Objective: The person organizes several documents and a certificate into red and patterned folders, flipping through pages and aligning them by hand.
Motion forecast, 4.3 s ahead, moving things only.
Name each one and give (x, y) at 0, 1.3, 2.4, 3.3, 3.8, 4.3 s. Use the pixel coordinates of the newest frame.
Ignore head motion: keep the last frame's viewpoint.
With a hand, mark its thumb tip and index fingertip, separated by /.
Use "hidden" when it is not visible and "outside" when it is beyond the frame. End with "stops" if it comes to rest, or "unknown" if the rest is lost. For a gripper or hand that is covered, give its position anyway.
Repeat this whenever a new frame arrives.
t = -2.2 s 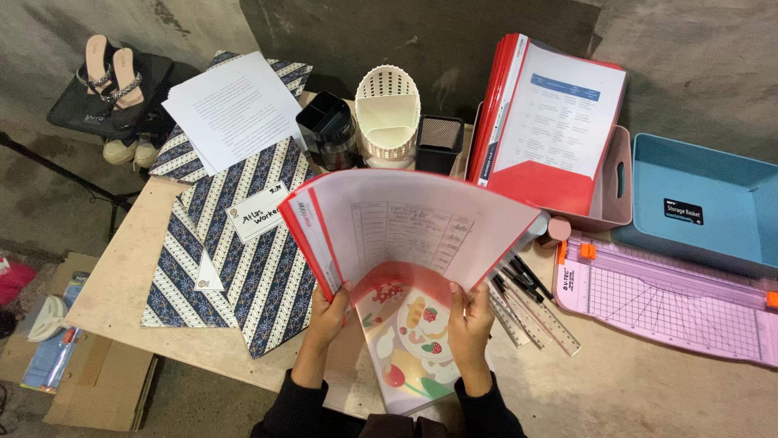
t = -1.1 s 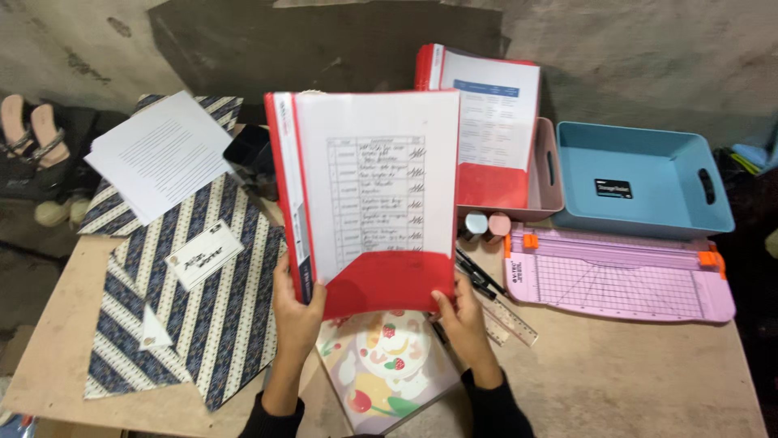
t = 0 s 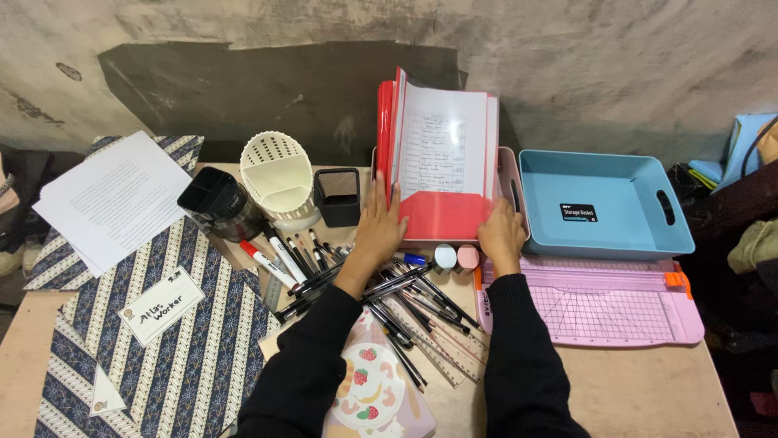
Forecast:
striped batik folder labeled Atlas Worker: (170, 338) (170, 338) (174, 335) (178, 348) (160, 343) (101, 381)
left hand: (408, 218)/(393, 183) (405, 217)/(394, 181) (169, 369)/(119, 367) (135, 373)/(121, 361) (124, 403)/(103, 386) outside
right hand: (481, 224)/(496, 204) (436, 422)/(433, 418) outside (251, 383)/(251, 354) (264, 359)/(267, 324) (267, 356)/(265, 330)

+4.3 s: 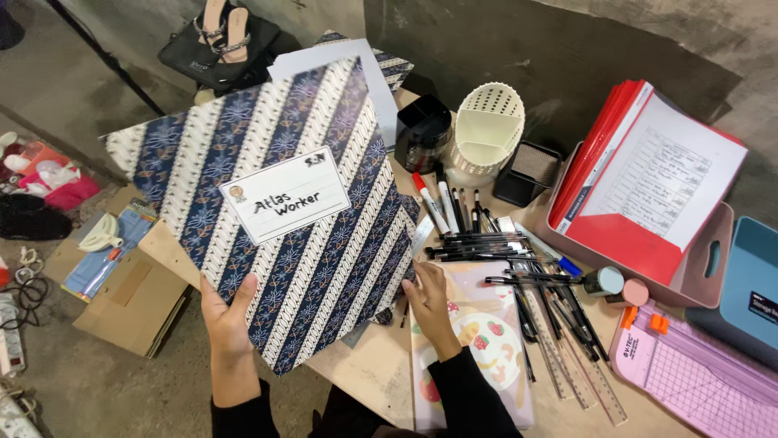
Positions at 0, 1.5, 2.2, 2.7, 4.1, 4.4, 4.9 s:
striped batik folder labeled Atlas Worker: (298, 231) (538, 299) (534, 297) (535, 300) (539, 320) (537, 329) (470, 299)
left hand: (252, 278)/(228, 247) (456, 295)/(456, 273) (456, 297)/(455, 268) (457, 297)/(455, 266) (459, 356)/(459, 272) (412, 320)/(429, 296) (332, 260)/(332, 248)
right hand: (404, 281)/(409, 259) (400, 410)/(406, 365) (547, 415)/(570, 381) (462, 348)/(496, 316) (548, 365)/(555, 355) (513, 344)/(517, 320) (504, 324)/(520, 314)

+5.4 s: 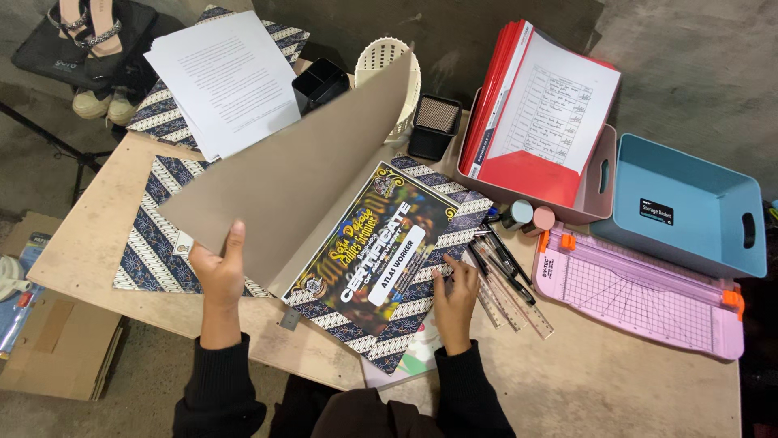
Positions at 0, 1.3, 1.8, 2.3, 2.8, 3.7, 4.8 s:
striped batik folder labeled Atlas Worker: (362, 243) (366, 245) (378, 258) (389, 258) (389, 254) (371, 251) (383, 252)
left hand: (238, 226)/(234, 217) (259, 242)/(240, 227) (308, 260)/(291, 240) (329, 279)/(320, 257) (325, 274)/(317, 256) (284, 254)/(271, 238) (339, 291)/(339, 272)
right hand: (436, 272)/(445, 257) (417, 278)/(422, 256) (430, 275)/(452, 251) (444, 271)/(456, 252) (442, 270)/(452, 253) (439, 273)/(447, 257) (417, 280)/(447, 251)

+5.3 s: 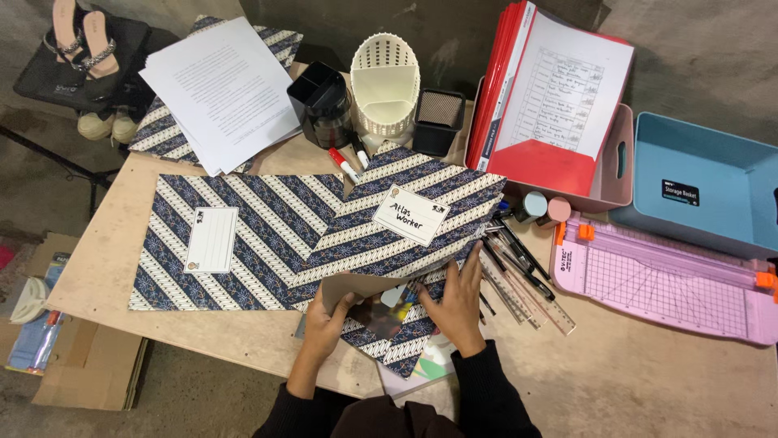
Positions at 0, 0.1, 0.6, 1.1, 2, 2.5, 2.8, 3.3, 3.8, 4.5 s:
left hand: (351, 295)/(350, 276) (350, 295)/(347, 275) (346, 287)/(342, 275) (346, 290)/(345, 278) (331, 279)/(325, 265) (316, 275)/(313, 264) (337, 284)/(338, 276) (351, 289)/(350, 280) (360, 295)/(359, 274) (364, 293)/(363, 277)
right hand: (421, 286)/(452, 255) (427, 289)/(452, 259) (447, 287)/(435, 274) (445, 285)/(438, 278) (466, 275)/(484, 260) (444, 278)/(441, 262) (435, 280)/(432, 260) (425, 279)/(441, 257) (432, 286)/(446, 258) (481, 291)/(479, 261)

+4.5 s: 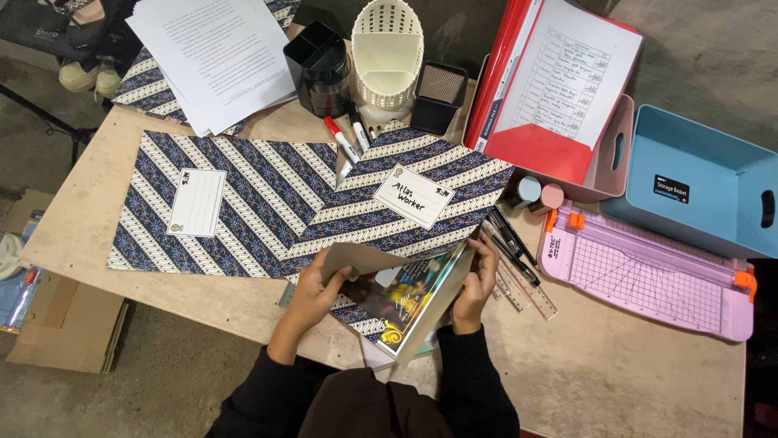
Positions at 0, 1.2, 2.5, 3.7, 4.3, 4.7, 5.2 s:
striped batik folder labeled Atlas Worker: (394, 235) (392, 239) (394, 235) (438, 236) (450, 221) (437, 211) (432, 208)
left hand: (350, 268)/(350, 252) (327, 258)/(318, 239) (364, 329)/(391, 316) (368, 216)/(365, 196) (391, 219)/(392, 203) (379, 215)/(381, 197) (376, 214)/(382, 201)
right hand: (467, 272)/(468, 242) (473, 271)/(482, 240) (484, 252)/(482, 238) (515, 259)/(538, 256) (399, 248)/(444, 214) (386, 257)/(425, 219) (420, 252)/(466, 227)

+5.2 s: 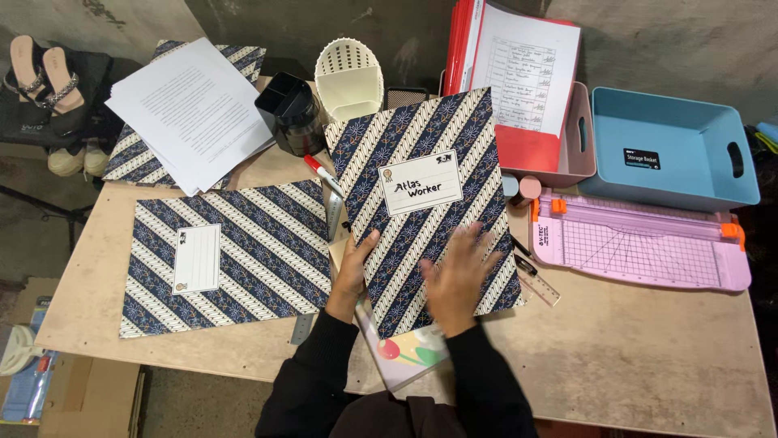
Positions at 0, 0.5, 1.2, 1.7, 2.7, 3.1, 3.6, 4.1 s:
striped batik folder labeled Atlas Worker: (428, 217) (428, 219) (431, 214) (426, 225) (429, 231) (426, 233) (435, 236) (435, 240)
left hand: (376, 232)/(380, 219) (375, 235)/(380, 223) (381, 242)/(378, 225) (383, 245)/(377, 225) (384, 253)/(382, 228) (388, 248)/(384, 232) (393, 248)/(390, 233) (389, 254)/(391, 239)
right hand: (424, 260)/(463, 229) (402, 273)/(432, 235) (506, 255)/(523, 240) (500, 253)/(516, 237) (504, 259)/(517, 245) (497, 255)/(511, 239) (431, 269)/(462, 222) (416, 240)/(435, 198)

